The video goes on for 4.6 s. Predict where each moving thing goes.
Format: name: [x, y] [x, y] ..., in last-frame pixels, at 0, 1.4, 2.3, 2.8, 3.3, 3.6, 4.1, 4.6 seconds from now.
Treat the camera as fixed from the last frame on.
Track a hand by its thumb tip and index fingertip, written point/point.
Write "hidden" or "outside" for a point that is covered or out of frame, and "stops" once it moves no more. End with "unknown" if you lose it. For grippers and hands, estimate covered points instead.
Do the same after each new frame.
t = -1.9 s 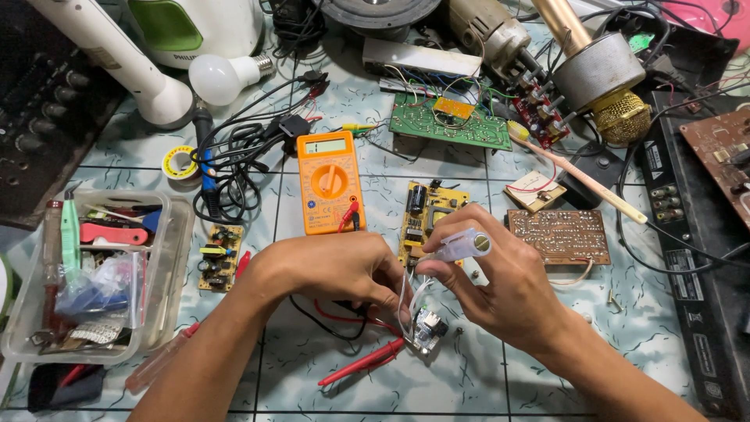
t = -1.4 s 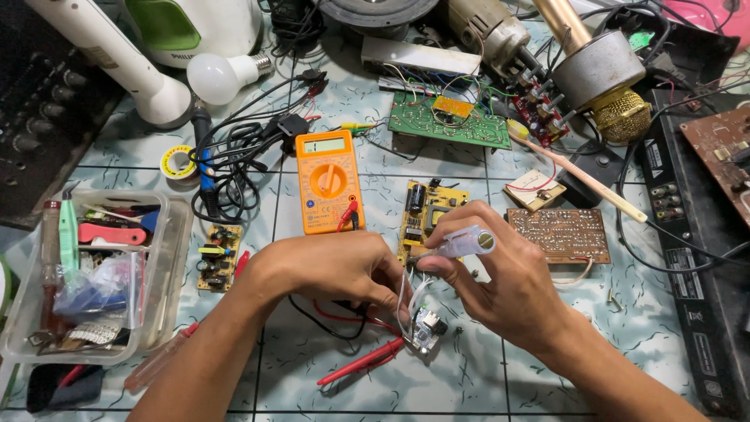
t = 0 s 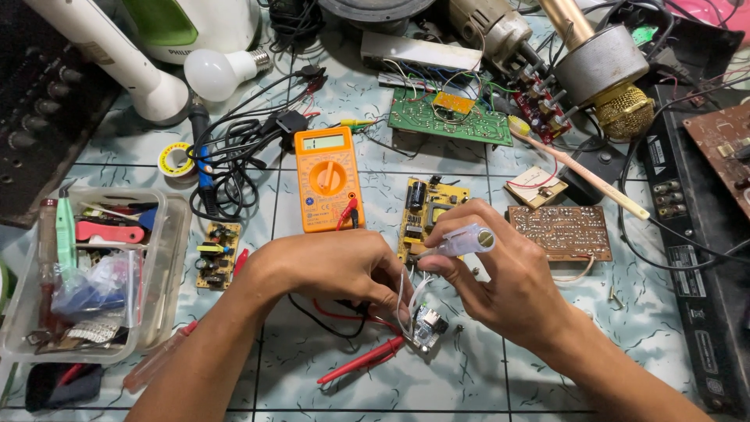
left hand: [402, 315]/[402, 316] [399, 293]/[397, 297] [408, 268]/[402, 253] stops
right hand: [426, 263]/[433, 246] [435, 263]/[433, 242] [436, 260]/[441, 238] [444, 260]/[444, 251] stops

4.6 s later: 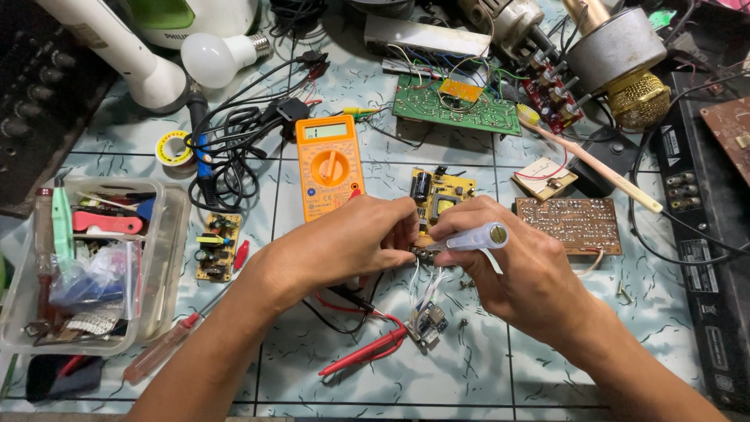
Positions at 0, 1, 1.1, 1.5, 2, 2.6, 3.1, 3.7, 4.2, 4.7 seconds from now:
translucent tester screwdriver: [472, 239] [471, 240] [475, 242] [468, 246] [464, 241] [462, 228] [452, 239] [457, 232] stops
left hand: [410, 260]/[402, 248] [411, 258]/[402, 247] [411, 259]/[402, 248] [410, 260]/[402, 248] [413, 247]/[415, 242] [428, 257]/[424, 251] [431, 263]/[424, 249] [411, 257]/[403, 242] [413, 278]/[376, 306] [414, 276]/[375, 298]
right hand: [449, 252]/[446, 249] [446, 253]/[445, 234] [448, 254]/[446, 235] [450, 251]/[439, 239] [451, 252]/[438, 243] [426, 262]/[438, 234] [425, 261]/[441, 236] [444, 252]/[445, 224] stops

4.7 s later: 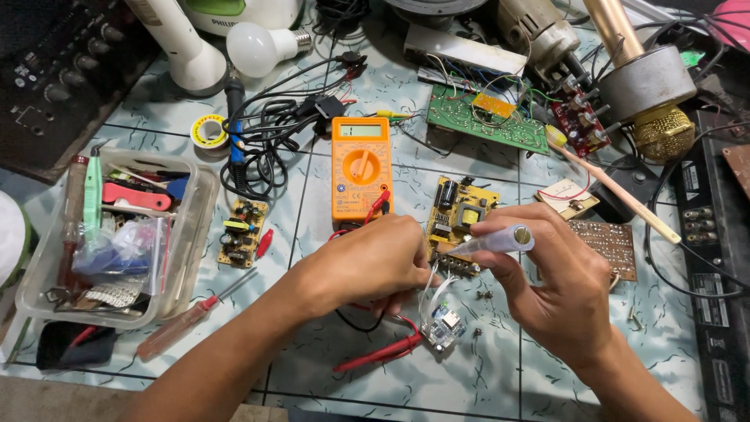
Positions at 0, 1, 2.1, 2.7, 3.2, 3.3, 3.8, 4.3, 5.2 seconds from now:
translucent tester screwdriver: [496, 241] [490, 237] [497, 240] [489, 236] [485, 229] [490, 228] [486, 239] [501, 232] [481, 239]
left hand: [439, 280]/[402, 298] [412, 272]/[389, 299] [417, 266]/[399, 281] [412, 265]/[404, 282] [414, 266]/[406, 285] [412, 266]/[396, 279] [416, 268]/[406, 280] [412, 268]/[400, 287] [406, 267]/[401, 287]
right hand: [482, 257]/[480, 233] [465, 253]/[467, 236] [450, 261]/[475, 237] [457, 254]/[464, 242] [442, 256]/[462, 239] [447, 257]/[461, 232] [441, 258]/[455, 248] [470, 255]/[465, 206] [448, 261]/[452, 242]

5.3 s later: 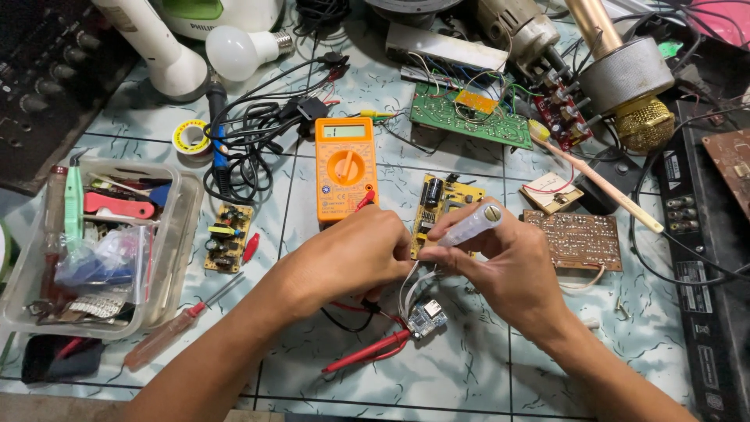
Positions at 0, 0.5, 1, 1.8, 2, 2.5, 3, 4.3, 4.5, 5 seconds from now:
translucent tester screwdriver: [468, 227] [454, 231] [460, 226] [464, 229] [471, 234] [485, 231] [485, 229] [460, 238] [460, 233] [469, 224]
right hand: [428, 258]/[436, 239] [429, 257]/[432, 244] [437, 249]/[431, 244] [428, 256]/[439, 245] [422, 252]/[437, 243] [435, 253]/[445, 244] [442, 251]/[445, 239] [418, 256]/[432, 246] [420, 259]/[432, 245] [436, 250]/[432, 239]

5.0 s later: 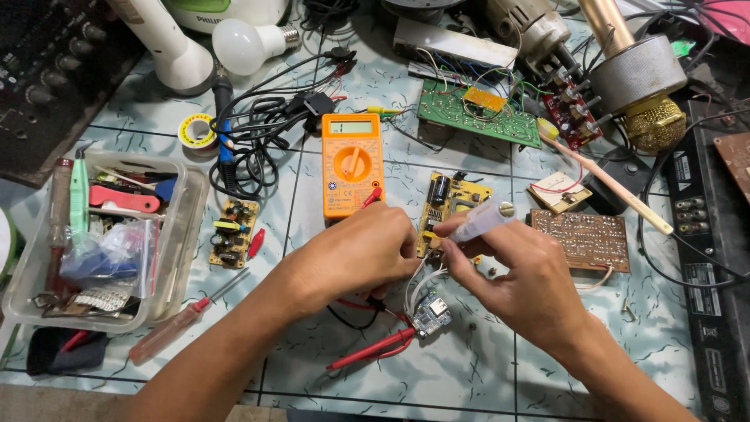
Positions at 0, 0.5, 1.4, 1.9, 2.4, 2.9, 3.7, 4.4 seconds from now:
translucent tester screwdriver: [479, 223] [459, 222] [465, 221] [461, 232] [464, 227] [462, 223] [462, 225] [479, 217]
yellow power supply board with large capacitor: [454, 215] [454, 215] [454, 215] [464, 238] [464, 238] [465, 238] [460, 220] [456, 220]
left hand: [402, 261]/[385, 288] [405, 263]/[391, 284] [408, 259]/[408, 275] [418, 260]/[398, 266] [431, 281]/[429, 235] [423, 264]/[470, 218] [445, 271]/[431, 228] [441, 273]/[430, 227]
right hand: [445, 248]/[441, 237] [433, 250]/[447, 243] [437, 250]/[444, 240] [430, 254]/[452, 252] [434, 253]/[441, 242] [440, 247]/[451, 239] [450, 248]/[446, 244] [444, 253]/[454, 240]

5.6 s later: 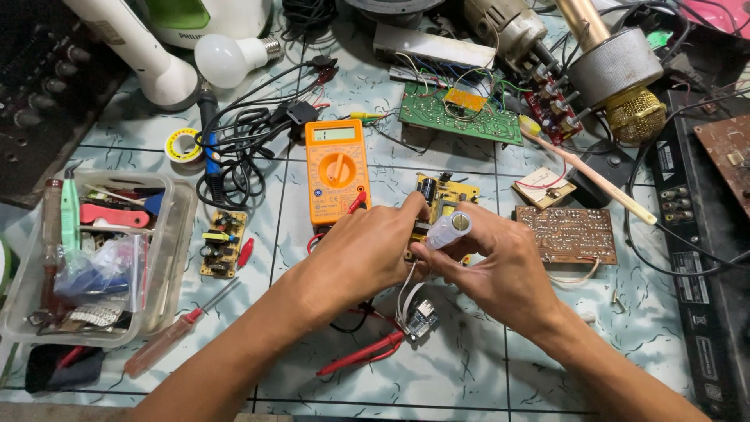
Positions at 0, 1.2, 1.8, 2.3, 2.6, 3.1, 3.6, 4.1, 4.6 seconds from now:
translucent tester screwdriver: [445, 231] [454, 214] [547, 178] [494, 196] [478, 209] [462, 231] [453, 235] [440, 247] [442, 244]
small USB module with white wires: [420, 318] [420, 318] [422, 318] [422, 321] [424, 320] [426, 319] [426, 316] [430, 314] [402, 305]
left hand: [414, 255]/[415, 222] [425, 265]/[414, 223] [420, 264]/[411, 241] [427, 293]/[411, 291] [433, 291]/[411, 290] [433, 300]/[415, 289] [435, 273]/[425, 275] [434, 290]/[413, 287] [405, 284]/[390, 278]
right hand: [415, 252]/[433, 254] [422, 247]/[440, 241] [478, 213]/[482, 194] [488, 213]/[467, 216] [470, 226]/[454, 235] [444, 270]/[446, 285] [439, 271]/[450, 282] [429, 290]/[431, 292] [451, 297]/[451, 292]

